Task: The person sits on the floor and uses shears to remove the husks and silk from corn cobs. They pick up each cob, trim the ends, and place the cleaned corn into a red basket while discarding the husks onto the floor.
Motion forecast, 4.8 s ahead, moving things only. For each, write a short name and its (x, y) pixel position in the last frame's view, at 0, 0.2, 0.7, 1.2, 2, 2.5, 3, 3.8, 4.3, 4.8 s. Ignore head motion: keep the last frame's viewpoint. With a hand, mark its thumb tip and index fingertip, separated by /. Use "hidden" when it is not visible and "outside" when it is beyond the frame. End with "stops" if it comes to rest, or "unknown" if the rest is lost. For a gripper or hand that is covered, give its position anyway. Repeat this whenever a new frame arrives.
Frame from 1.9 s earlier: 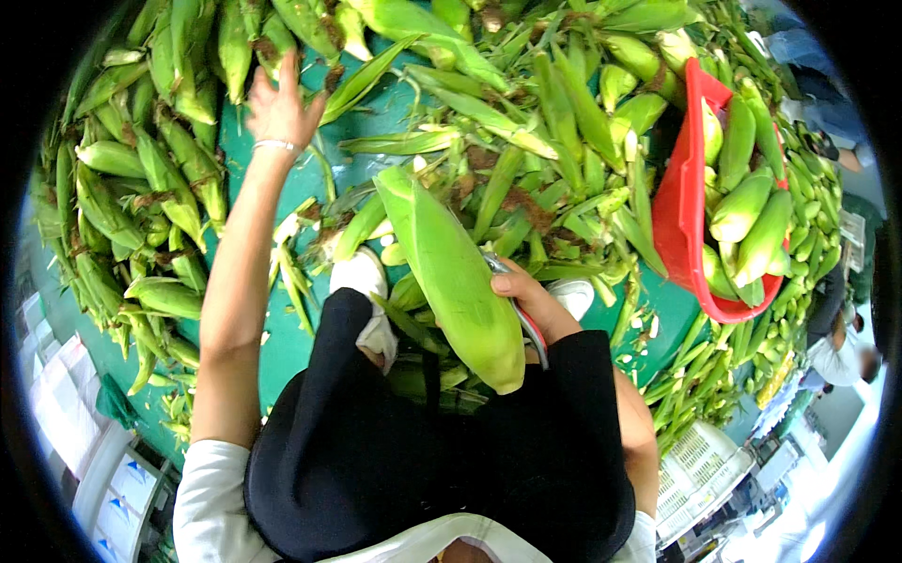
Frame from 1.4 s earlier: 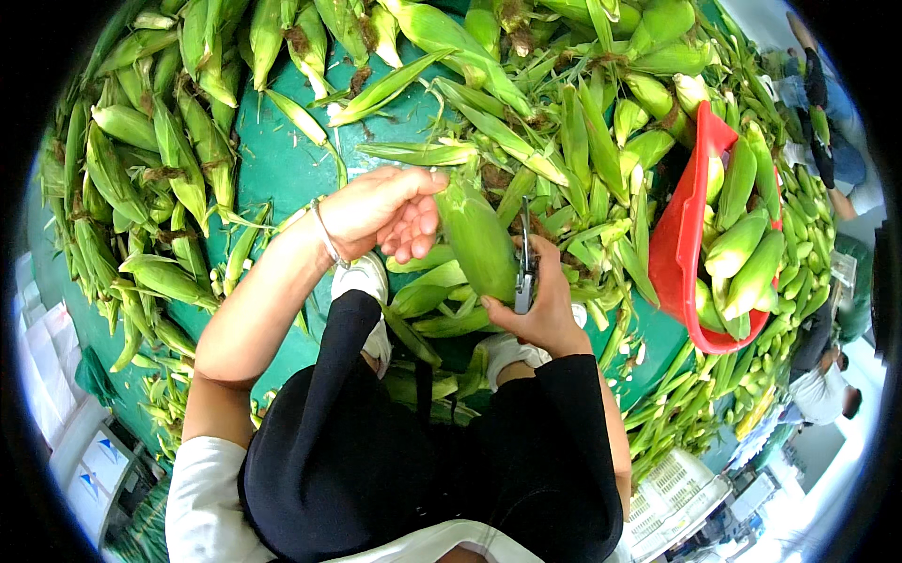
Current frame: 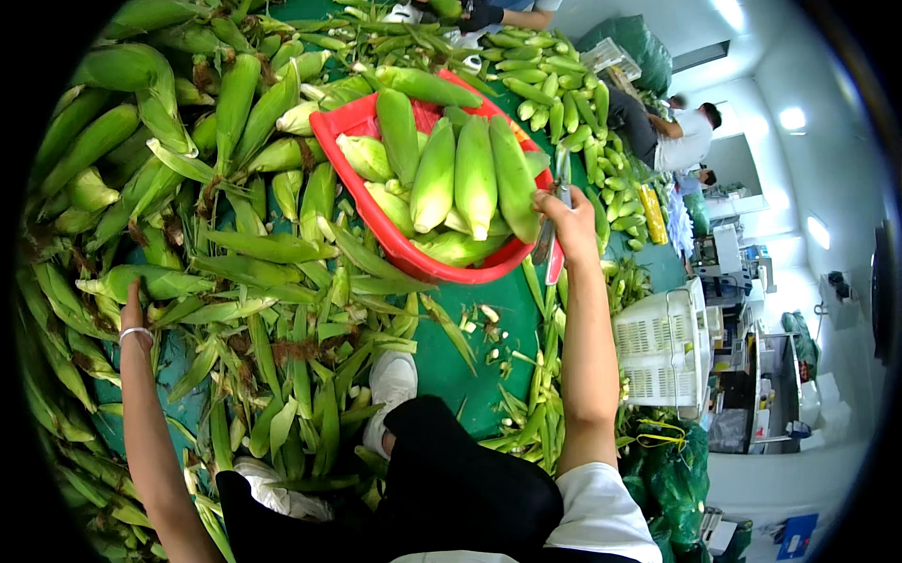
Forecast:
red and grey shears: (555, 218) (497, 256) (303, 378) (284, 396) (253, 414) (246, 415) (262, 432) (258, 405) (262, 388) (376, 348)
green corn cob: (516, 180) (495, 173) stops
green corn cob: (151, 283) (76, 298) (168, 364) (206, 436) (204, 402) (232, 447) (203, 439) (231, 427) (253, 425) (329, 366)
green corn cob: hidden hidden (142, 273) (142, 273) (142, 273) (142, 273) (142, 273) (142, 273) (142, 273) (124, 238)
left hand: (135, 278)/(142, 291) (92, 267)/(100, 270) (193, 411)/(154, 376) (209, 475)/(179, 420) (222, 415)/(200, 402) (174, 401)/(211, 386) (197, 445)/(194, 401) (223, 442)/(210, 453) (228, 441)/(244, 466) (141, 251)/(117, 265)
right hand: (540, 197)/(545, 194) (501, 211)/(491, 206) (301, 399)/(278, 347) (266, 416)/(250, 387) (262, 424)/(233, 393) (253, 432)/(236, 404) (273, 442)/(232, 404) (259, 446)/(230, 386) (278, 447)/(239, 391) (345, 385)/(346, 319)

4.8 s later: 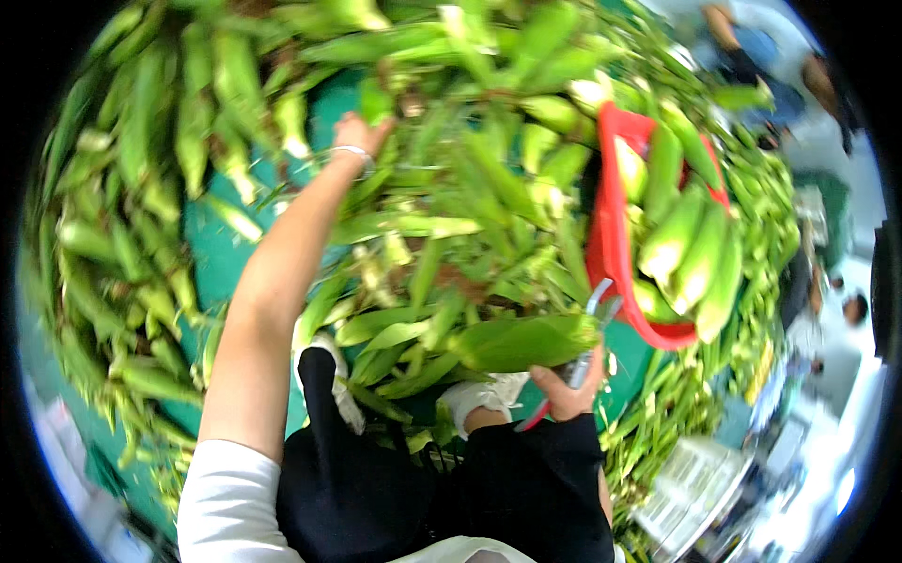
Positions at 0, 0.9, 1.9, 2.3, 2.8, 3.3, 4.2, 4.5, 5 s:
red and grey shears: (578, 359) (722, 537) (423, 358) (424, 338) (401, 347) (425, 320) (452, 343) (416, 301) (463, 331)
green corn cob: (521, 342) (755, 555) hidden hidden hidden hidden hidden hidden hidden
green corn cob: (375, 99) (288, 153) (306, 286) (288, 299) (353, 300) (386, 328) (404, 378) (419, 390) (433, 348)
left hand: (388, 120)/(351, 114) (368, 123)/(375, 116) (295, 279)/(297, 256) (207, 275)/(265, 249) (368, 323)/(349, 296) (363, 311)/(370, 298) (402, 345)/(367, 353) (406, 342)/(392, 373) (362, 268)/(363, 247)
right hand: (530, 368)/(570, 318) (743, 524)/(749, 529) (407, 341)/(401, 309) (422, 304)/(415, 289) (397, 356)/(399, 315) (382, 357)/(420, 289) (436, 385)/(417, 303) (455, 387)/(421, 323) (445, 373)/(459, 298)

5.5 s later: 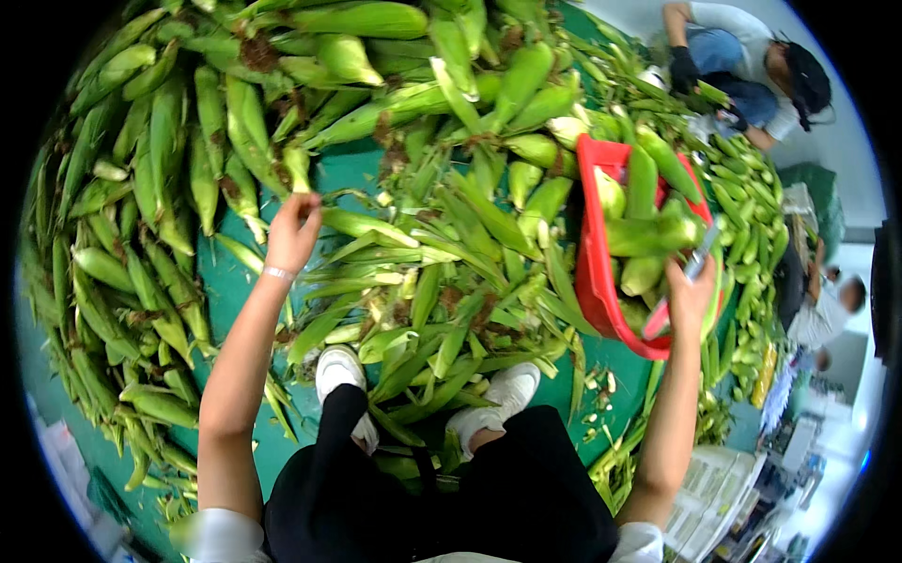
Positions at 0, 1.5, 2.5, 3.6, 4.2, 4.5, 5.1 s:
red and grey shears: (686, 276) (435, 394) (439, 361) (410, 348) (452, 396) (428, 365) (415, 366)
green corn cob: (296, 162) (334, 359) (344, 317) (324, 327) (335, 294) (312, 283) (305, 299)
left hand: (317, 208)/(316, 199) (293, 401)/(288, 357) (290, 290)/(309, 286) (266, 303)/(293, 301) (270, 290)/(298, 273) (242, 296)/(262, 281) (236, 317)/(253, 299)
right hand: (675, 264)/(695, 251) (416, 376)/(407, 360) (417, 373)/(417, 336) (404, 364)/(409, 323) (428, 385)/(425, 363) (415, 378)/(410, 342) (399, 379)/(391, 343)

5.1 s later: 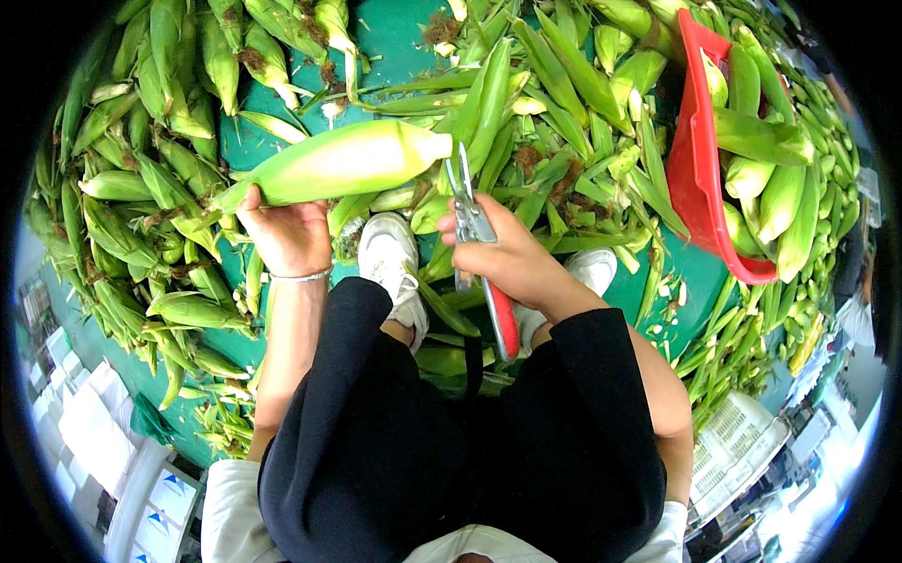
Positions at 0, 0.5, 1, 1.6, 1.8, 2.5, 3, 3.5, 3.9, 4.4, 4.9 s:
red and grey shears: (476, 236) (497, 237) (487, 235) (534, 199) (496, 217) (526, 239) (814, 315) (821, 196) (808, 130) (785, 250) (780, 265)
red plastic scoop basket: (729, 152) (729, 152) (729, 152) (729, 152) (729, 152) (729, 152) (729, 152) (725, 151) (701, 141) (721, 156) (790, 180)
green corn cob: (341, 162) (345, 185) (385, 219) (347, 183) (454, 196) (502, 179) (796, 268) (779, 220) stops
small green corn cob: hidden hidden hidden hidden hidden hidden hidden (791, 171) (750, 84) (758, 113) (758, 113)
left hand: (251, 187)/(272, 164) (280, 141)/(336, 140) (416, 216)/(409, 201) (349, 130)/(359, 137) (379, 110)/(420, 126) (457, 193)/(463, 224) (471, 22)/outside (674, 87)/(639, 90) (620, 88)/(601, 87) (612, 58)/(599, 78) (702, 26)/(670, 45)
right hand: (456, 250)/(447, 206) (481, 255)/(471, 211) (475, 263)/(474, 214) (482, 227)/(511, 167) (448, 254)/(481, 181) (473, 262)/(493, 181) (809, 281)/(816, 278) (812, 204)/(821, 196) (811, 160)/(814, 139) (789, 222)/(782, 231) (786, 246)/(774, 245)

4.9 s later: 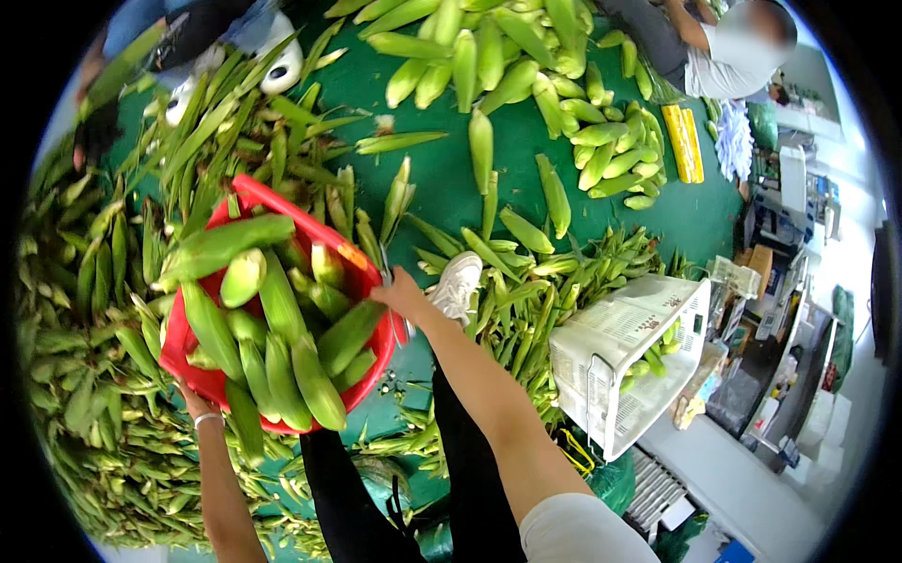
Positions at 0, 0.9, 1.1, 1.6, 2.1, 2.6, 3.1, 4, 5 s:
red and grey shears: (393, 298) (649, 261) (652, 242) (660, 283) (685, 277) (681, 245) (548, 329) (462, 484) (345, 463)
red plastic scoop basket: (279, 307) (562, 167) (554, 155) (581, 163) (591, 165) (598, 96) (480, 7) (475, 271) (159, 420)
left hand: (175, 373)/(190, 365) (519, 57)/(497, 53) (503, 56)/(492, 47) (568, 77)/(543, 71) (568, 58)/(547, 48) outside outside (397, 332)/(371, 309) (188, 504)/(192, 497)
right hand: (370, 292)/(385, 275) (656, 222)/(639, 228) (664, 212)/(644, 218) (668, 244)/(650, 246) (692, 244)/(684, 247) (696, 216)/(686, 213) (577, 298)/(564, 297) (459, 472)/(463, 470) (330, 469)/(338, 451)

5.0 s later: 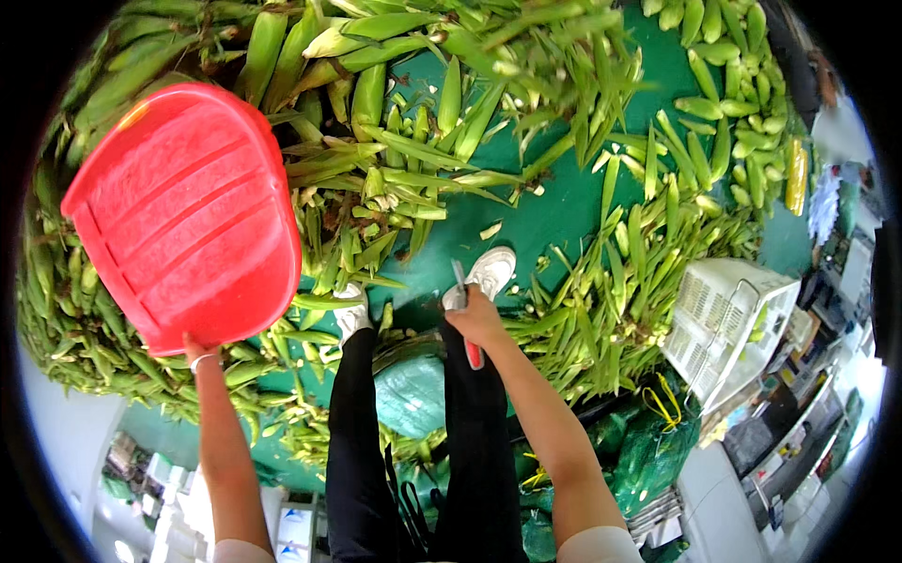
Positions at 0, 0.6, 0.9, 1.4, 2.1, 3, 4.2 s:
red and grey shears: (465, 312) (301, 256) (301, 256) (301, 256) (246, 287) (132, 335) (139, 310)
red plastic scoop basket: (186, 218) (191, 327) (179, 324) (196, 316) stops
large unhusked corn cob: hidden hidden (455, 52) (384, 109) (191, 105) hidden hidden
bunch of loose corn husks: (359, 211) (359, 211) (359, 211) (359, 211) (360, 171) (548, 302) (531, 306)
bunch of long corn husks: hidden hidden hidden hidden hidden (532, 197) (551, 146)
left hand: (173, 336)/(182, 329) (202, 385)/(209, 389) (184, 377)/(171, 390) (341, 275)/(333, 258) (244, 292)/(246, 288) (123, 326)/(125, 320) (134, 325)/(135, 316)
right hand: (445, 312)/(462, 293) (399, 128)/(406, 115) (454, 89)/(480, 75) (358, 152)/(366, 142) (292, 215)/(280, 184) (524, 335)/(532, 326) (512, 171)/(538, 149)

